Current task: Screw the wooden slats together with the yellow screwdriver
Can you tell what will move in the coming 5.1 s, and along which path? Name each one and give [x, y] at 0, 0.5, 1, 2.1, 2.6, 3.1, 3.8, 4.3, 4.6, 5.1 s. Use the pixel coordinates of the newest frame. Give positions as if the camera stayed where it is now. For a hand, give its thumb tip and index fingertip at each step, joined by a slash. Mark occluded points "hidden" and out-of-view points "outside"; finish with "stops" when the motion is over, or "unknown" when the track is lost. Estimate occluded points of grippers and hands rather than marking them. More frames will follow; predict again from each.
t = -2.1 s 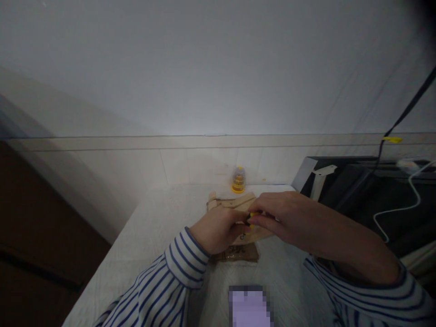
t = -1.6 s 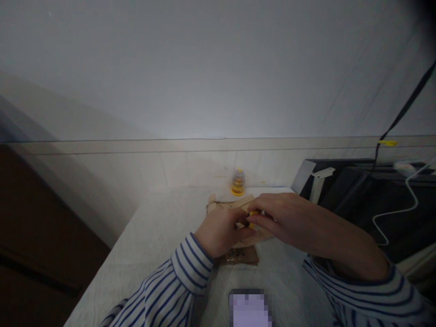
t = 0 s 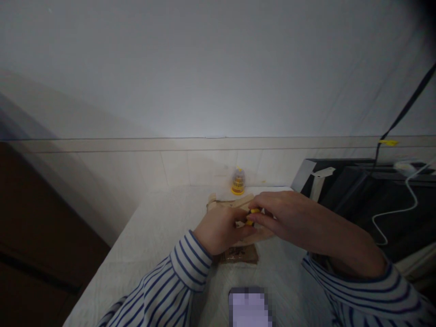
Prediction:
right hand: [253, 213]/[258, 219] [257, 214]/[247, 218] [254, 214]/[260, 223] [249, 220]/[242, 216] [257, 214]/[249, 219] [255, 217]/[258, 222] [252, 217]/[253, 219] [258, 214]/[243, 218] [255, 213]/[250, 219] [253, 215]/[257, 220]

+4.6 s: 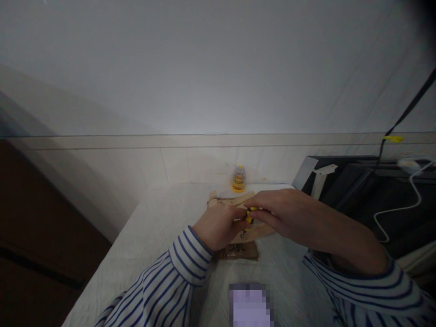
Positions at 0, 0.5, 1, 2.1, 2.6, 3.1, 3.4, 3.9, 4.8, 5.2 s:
right hand: [255, 210]/[249, 216] [253, 211]/[257, 217] [249, 216]/[242, 214] [254, 213]/[252, 216] [252, 210]/[252, 215] [257, 212]/[245, 215] [255, 209]/[252, 215] [251, 213]/[256, 216] [253, 213]/[241, 211] [251, 212]/[247, 215]

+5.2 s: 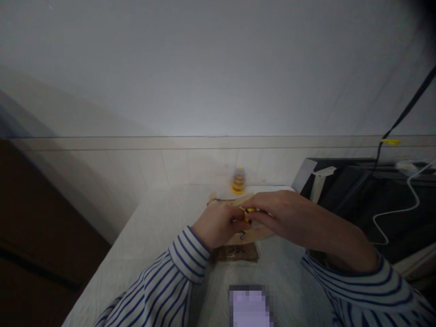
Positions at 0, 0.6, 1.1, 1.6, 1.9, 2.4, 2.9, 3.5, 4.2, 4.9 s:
right hand: [251, 213]/[247, 216] [250, 215]/[257, 220] [249, 212]/[255, 217] [256, 213]/[243, 214] [256, 210]/[251, 217] [254, 211]/[253, 218] [250, 210]/[253, 217] [254, 217]/[246, 216] stops

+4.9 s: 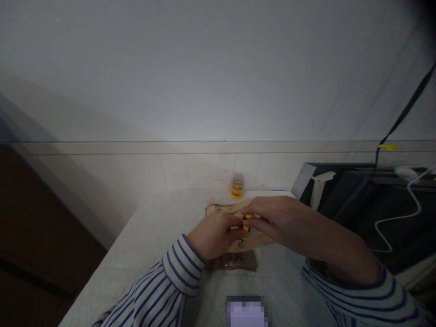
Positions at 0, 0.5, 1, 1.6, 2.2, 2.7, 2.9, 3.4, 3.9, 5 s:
right hand: [251, 218]/[247, 224] [249, 221]/[239, 220] [252, 220]/[241, 223] [251, 222]/[252, 226] [248, 221]/[252, 226] [254, 221]/[243, 223] [252, 220]/[244, 222] [250, 222]/[255, 227] [250, 220]/[256, 224] [254, 219]/[252, 223]

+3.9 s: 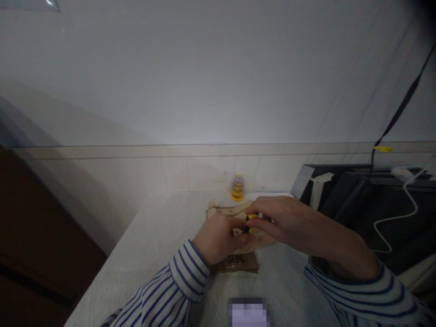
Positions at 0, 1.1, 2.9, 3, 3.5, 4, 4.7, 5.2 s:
right hand: [251, 221]/[258, 225] [255, 220]/[253, 224] [254, 223]/[253, 224] [253, 222]/[255, 225] [252, 222]/[257, 226] [254, 224]/[246, 222] [252, 223]/[252, 225] [250, 222]/[257, 226]

